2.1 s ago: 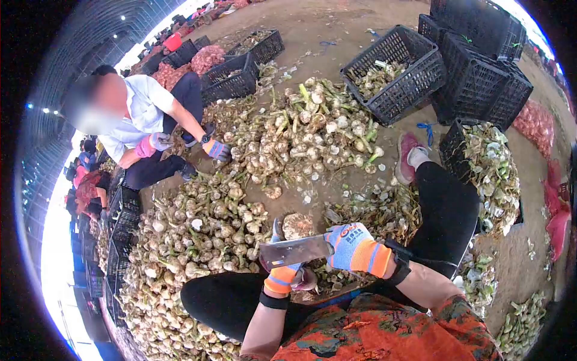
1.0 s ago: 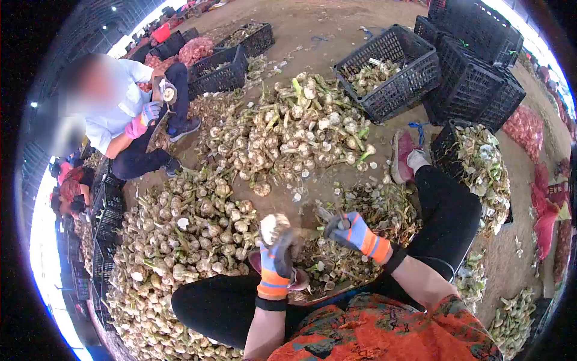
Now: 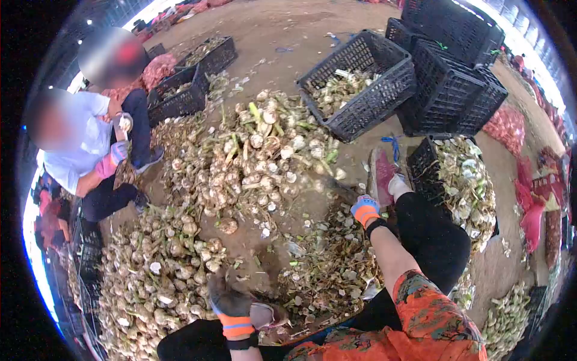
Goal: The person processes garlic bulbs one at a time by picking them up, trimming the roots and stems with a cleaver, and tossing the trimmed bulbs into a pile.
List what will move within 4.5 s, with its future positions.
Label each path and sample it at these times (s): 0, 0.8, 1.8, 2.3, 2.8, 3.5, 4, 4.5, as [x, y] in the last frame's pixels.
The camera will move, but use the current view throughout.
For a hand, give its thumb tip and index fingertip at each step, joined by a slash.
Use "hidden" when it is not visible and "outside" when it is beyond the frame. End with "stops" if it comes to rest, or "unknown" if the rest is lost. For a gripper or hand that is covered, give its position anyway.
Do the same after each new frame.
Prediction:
steel cleaver: [341, 190] [301, 237] [262, 314] [275, 269] [247, 324] [246, 323] [273, 275] [287, 259]
small garlic bulb: hidden [262, 279] [266, 292] [253, 293] [256, 295] [262, 295] [229, 296] [157, 308]
left hand: [211, 283]/[219, 273] [251, 286]/[259, 271] [251, 287]/[262, 287] [267, 295]/[238, 284] [251, 295]/[249, 287] [257, 296]/[255, 288] [246, 296]/[244, 288] [167, 318]/[170, 301]
right hand: [355, 205]/[359, 203] [298, 294]/[293, 290] [296, 318]/[298, 302] [291, 291]/[295, 280] [286, 324]/[286, 308] [284, 323]/[284, 307] [285, 300]/[284, 292] [305, 283]/[309, 276]

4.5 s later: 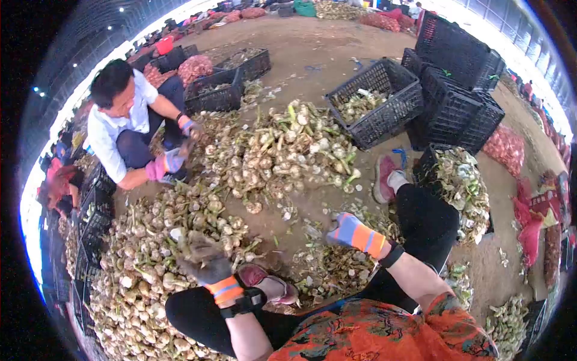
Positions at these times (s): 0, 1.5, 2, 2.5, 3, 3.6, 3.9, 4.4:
steel cleaver: [317, 213] [299, 195] [400, 156] [432, 145] [461, 138] [457, 134] [450, 131] [397, 99]
left hand: [195, 256]/[202, 242] [273, 250]/[265, 242] [280, 226]/[264, 224] [369, 227]/[368, 211] [358, 230]/[351, 216] [346, 186]/[350, 180] [327, 204]/[332, 194] [340, 263]/[324, 253]
right hand: [329, 235]/[332, 231] [348, 198]/[349, 186] [398, 170]/[398, 163] [398, 164]/[400, 162] [427, 166]/[426, 164] [446, 149]/[442, 153] [442, 145]/[434, 147] [369, 150]/[365, 150]

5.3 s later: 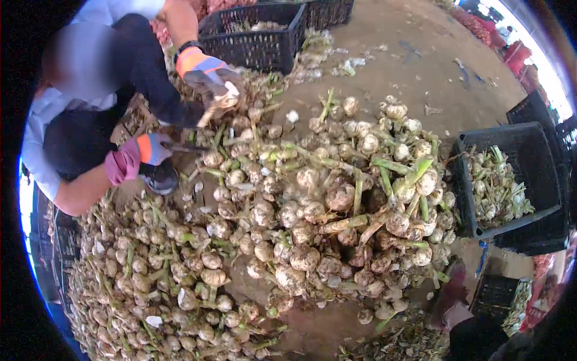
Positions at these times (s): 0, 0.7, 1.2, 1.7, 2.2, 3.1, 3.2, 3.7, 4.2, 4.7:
steel cleaver: hidden hidden hidden hidden hidden outside outside outside outside [427, 354]
brownish garlic bulb: [280, 302] [280, 302] [270, 304] [257, 305] [240, 307] outside outside outside outside outside
left hand: outside outside [290, 325]/[276, 307] [263, 266]/[257, 255] [250, 319]/[249, 307] unknown

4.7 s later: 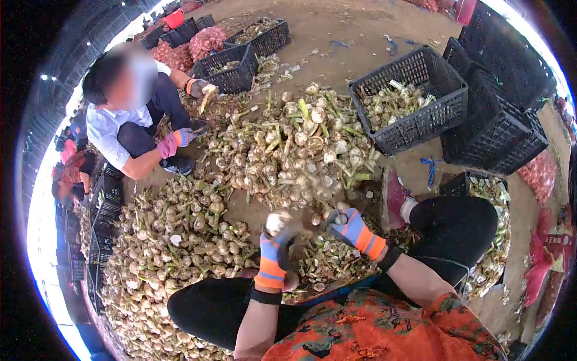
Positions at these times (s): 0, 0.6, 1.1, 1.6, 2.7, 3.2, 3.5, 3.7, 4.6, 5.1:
steel cleaver: [325, 199] [342, 199] [379, 153] [365, 163] [284, 252] [295, 243] [321, 186] [283, 253] [287, 239] [316, 197]
brownish garlic bulb: [279, 223] [227, 242] hidden hidden hidden hidden hidden hidden hidden hidden
garlic bulb with short stem: hidden hidden hidden [255, 184] [296, 230] [299, 233] [289, 235] [289, 233] [264, 224] [273, 224]
left hand: [283, 226]/[285, 220] [213, 241]/[221, 247] [295, 171]/[283, 166] [241, 179]/[254, 183] [303, 238]/[296, 222] [292, 234]/[296, 229] [301, 237]/[291, 227] [280, 236]/[286, 231] [289, 236]/[282, 224] [282, 231]/[296, 224]
right hand: [326, 228]/[329, 219] [339, 214]/[334, 219] [355, 187]/[349, 194] [345, 205]/[339, 206] [319, 255]/[319, 242] [325, 244]/[330, 233] [330, 218]/[333, 211] [316, 258]/[317, 244] [305, 253]/[304, 241] [310, 225]/[299, 221]

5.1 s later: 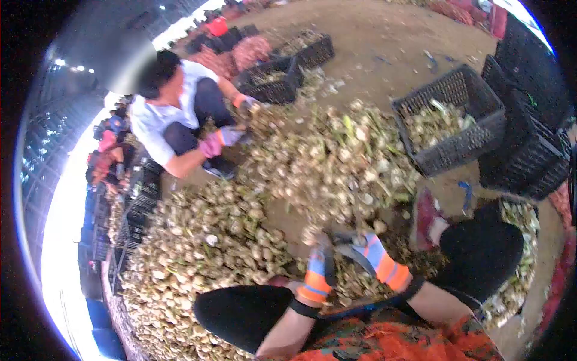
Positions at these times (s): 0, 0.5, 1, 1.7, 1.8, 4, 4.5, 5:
steel cleaver: [357, 215] [346, 227] [322, 259] [358, 215] [321, 251] [478, 166] [437, 169] [323, 274]
garlic bulb with short stem: [312, 236] [333, 249] [329, 243] [322, 234] [327, 231] hidden hidden hidden
round garlic bulb: [368, 231] [368, 231] [368, 231] [368, 231] [368, 231] [361, 234] [338, 220] [326, 251]
left hand: [319, 243]/[334, 238] [321, 244]/[337, 239] [319, 253]/[325, 243] [311, 238]/[317, 238] [313, 243]/[320, 240] [367, 242]/[358, 230] [332, 219]/[342, 214] [325, 253]/[322, 237]
right hand: [348, 240]/[338, 235] [363, 242]/[363, 230] [347, 266]/[350, 253] [365, 238]/[362, 237] [347, 262]/[348, 250] [432, 201]/[431, 198] [401, 207]/[396, 202] [355, 283]/[359, 268]

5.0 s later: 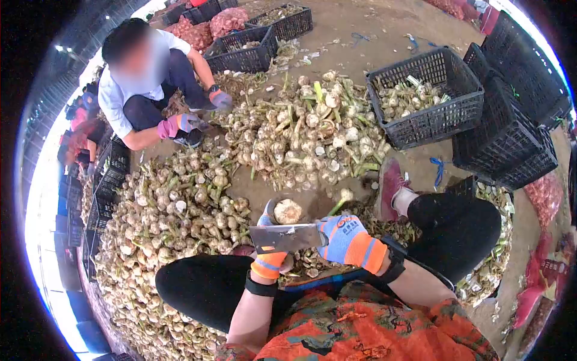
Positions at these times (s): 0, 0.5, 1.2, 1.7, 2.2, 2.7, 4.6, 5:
steel cleaver: [285, 238] [284, 244] [332, 177] [325, 206] [459, 134] [311, 194] [366, 173] [391, 143]
round garlic bulb: [288, 212] [291, 218] [272, 212] [286, 213] hidden hidden hidden hidden
garlic bulb with green stem: [346, 195] [346, 195] [346, 195] [346, 195] [333, 181] [315, 187] [186, 202] hidden
left hand: [287, 215]/[284, 197] [296, 223]/[294, 211] [283, 215]/[282, 207] [277, 215]/[284, 208] [347, 194]/[334, 185] [303, 181]/[315, 182] [180, 217]/[187, 208] [312, 172]/[298, 151]
right hand: [320, 249]/[323, 232] [319, 250]/[321, 234] [330, 209]/[333, 205] [330, 224]/[336, 217] [416, 158]/[412, 159] [339, 207]/[342, 197] [354, 187]/[349, 192] [360, 166]/[354, 171]

